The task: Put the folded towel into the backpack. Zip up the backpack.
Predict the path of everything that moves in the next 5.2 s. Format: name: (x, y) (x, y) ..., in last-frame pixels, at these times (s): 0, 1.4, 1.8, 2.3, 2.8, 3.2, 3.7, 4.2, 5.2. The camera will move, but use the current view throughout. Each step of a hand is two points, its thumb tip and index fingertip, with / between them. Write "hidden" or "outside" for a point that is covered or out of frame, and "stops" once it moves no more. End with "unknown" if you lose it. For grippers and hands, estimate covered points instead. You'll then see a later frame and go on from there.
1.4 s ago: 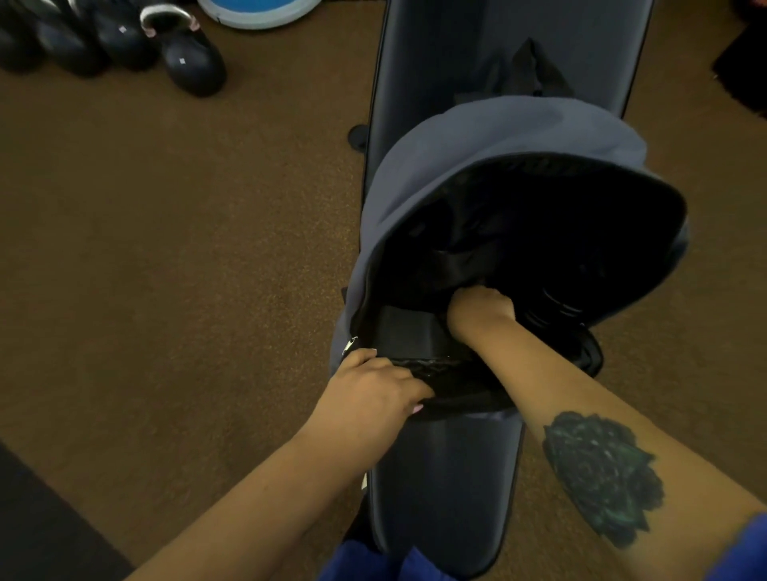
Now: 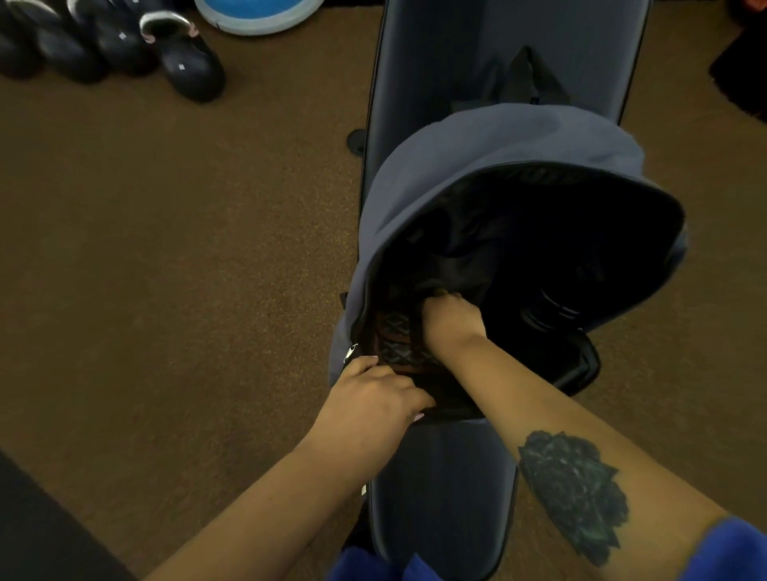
gray-blue backpack: (503, 264) (485, 316) (510, 318) (475, 298) (477, 294) (480, 302) (496, 291) stops
patterned pouch with brown trim: (404, 339) (435, 344) hidden hidden hidden hidden hidden hidden hidden
left hand: (419, 446)/(431, 430) (354, 394)/(341, 381) (348, 327)/(366, 322) (335, 359)/(339, 349) (350, 334)/(358, 334) (328, 318)/(338, 328) (335, 310)/(337, 336) (331, 327)/(330, 318) (340, 280)/(350, 283)
right hand: (439, 315)/(431, 304) (591, 412)/(590, 409) (606, 376)/(620, 303) (560, 229)/(570, 254) (565, 239)/(566, 266) (546, 230)/(558, 235) (336, 326)/(332, 304) (332, 306)/(345, 311) (361, 289)/(368, 296)

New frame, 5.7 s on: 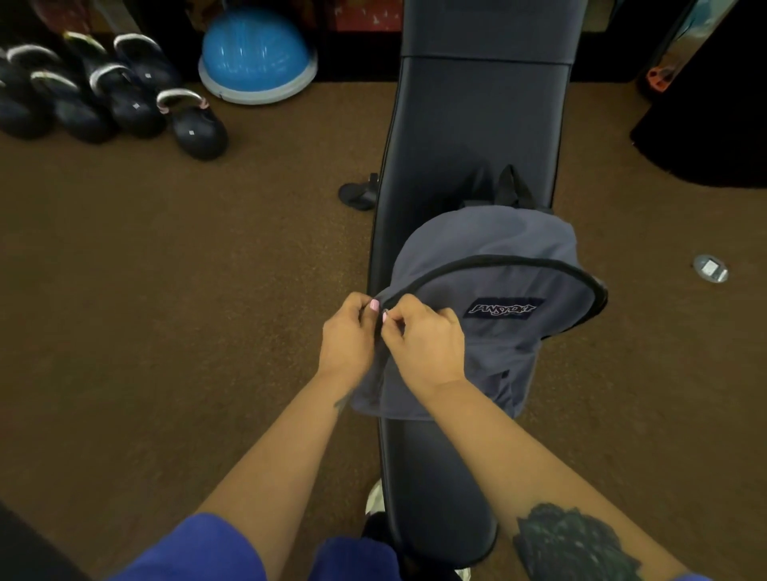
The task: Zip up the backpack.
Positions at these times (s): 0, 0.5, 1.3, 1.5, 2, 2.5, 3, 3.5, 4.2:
left hand: (374, 300)/(379, 311) (384, 331)/(379, 314) (387, 310)/(384, 297) (385, 319)/(373, 298) (380, 323)/(363, 303) (418, 299)/(407, 274) (466, 267)/(458, 260) (455, 265)/(449, 262) (540, 257)/(531, 255)
right hand: (385, 316)/(395, 326) (392, 310)/(396, 319) (404, 305)/(411, 319) (392, 320)/(400, 323) (430, 273)/(437, 280) (490, 246)/(497, 257) (491, 248)/(498, 259) (560, 260)/(558, 272) (571, 269)/(577, 281)

